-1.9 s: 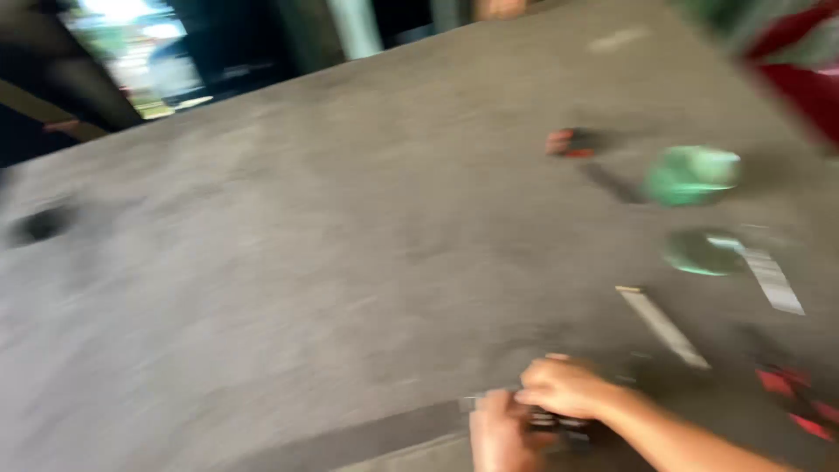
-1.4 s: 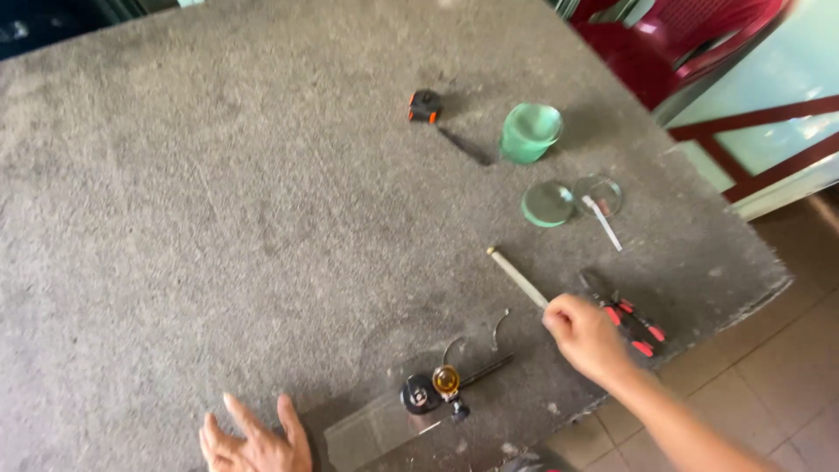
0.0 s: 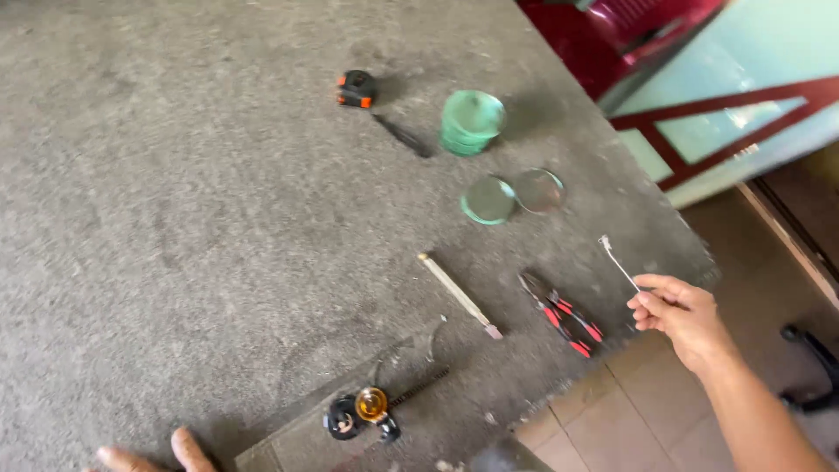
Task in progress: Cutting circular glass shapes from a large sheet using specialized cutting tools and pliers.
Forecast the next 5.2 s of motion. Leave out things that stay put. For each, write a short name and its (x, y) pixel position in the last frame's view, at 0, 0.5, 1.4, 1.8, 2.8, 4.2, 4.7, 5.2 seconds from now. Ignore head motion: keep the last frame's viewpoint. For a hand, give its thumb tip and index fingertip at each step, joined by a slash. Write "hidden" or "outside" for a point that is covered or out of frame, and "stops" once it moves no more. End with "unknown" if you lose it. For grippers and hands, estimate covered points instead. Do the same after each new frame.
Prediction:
small white oil brush: (621, 267) (737, 304) (633, 277) (640, 290) hidden (483, 387) (419, 357) (496, 303)
right hand: (645, 293)/(641, 283) (728, 337)/(722, 337) (621, 338)/(616, 337) (608, 340)/(614, 353) (652, 348)/(643, 341) (512, 413)/(516, 412) (470, 334)/(467, 332) (530, 271)/(528, 270)

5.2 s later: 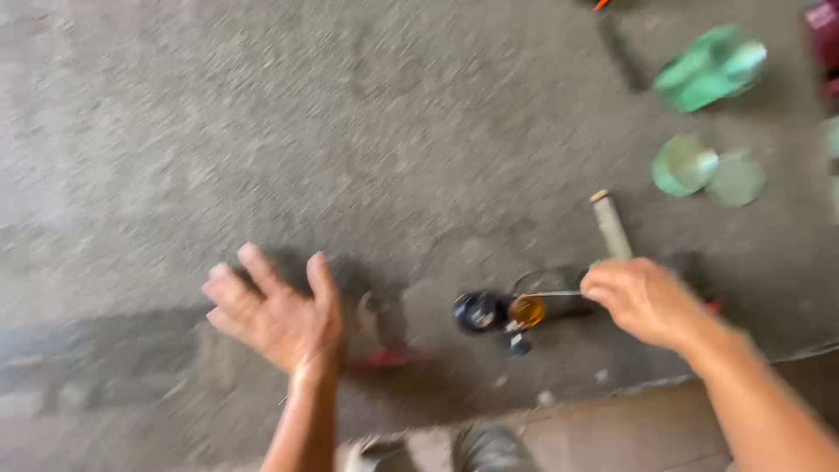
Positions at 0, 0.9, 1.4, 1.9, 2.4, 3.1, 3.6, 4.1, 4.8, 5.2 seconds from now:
small white oil brush: (553, 294) (687, 187) stops
black circle glass cutter with orange knob: (511, 315) (511, 315) (514, 317) (516, 319) (478, 323) (424, 357) (475, 282) (529, 286) (495, 297) (480, 316)
left hand: (318, 261)/(244, 250) (314, 293)/(250, 283) unknown
right hand: (596, 287)/(593, 285) (600, 334)/(609, 315) (610, 412)/(619, 403) (572, 333)/(584, 327) (446, 380)/(456, 381) (440, 360)/(403, 321) (458, 268)/(470, 203) (557, 297)/(602, 260) (486, 290)/(500, 266) (456, 300)/(466, 275)

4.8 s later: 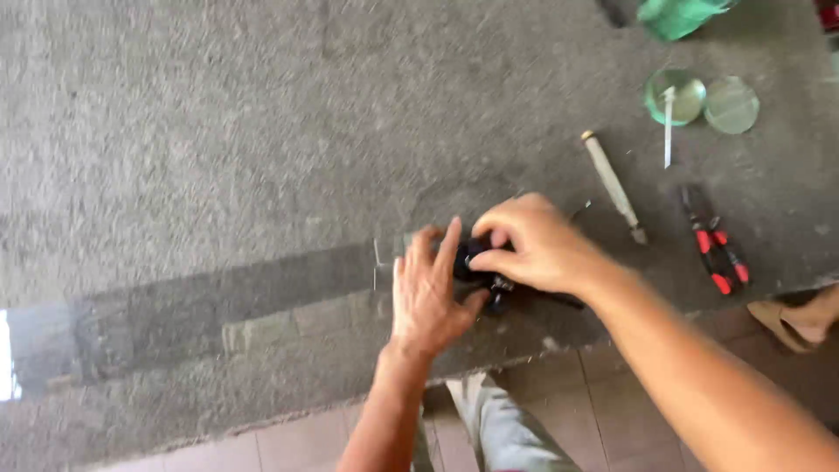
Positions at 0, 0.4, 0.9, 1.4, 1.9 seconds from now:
black circle glass cutter with orange knob: (496, 273) (482, 295) (496, 276) (416, 172) (413, 170)
pen-style glass cutter with brass tip: (612, 185) (612, 185) (632, 219) (614, 257) (510, 309)
left hand: (476, 296)/(451, 225) (463, 301)/(471, 258) (489, 285)/(482, 267) (413, 192)/(374, 169) (309, 254)/(240, 223)
right hand: (486, 267)/(497, 242) (457, 281)/(465, 256) (623, 241)/(641, 234) (624, 285)/(627, 289) (534, 344)/(541, 338)

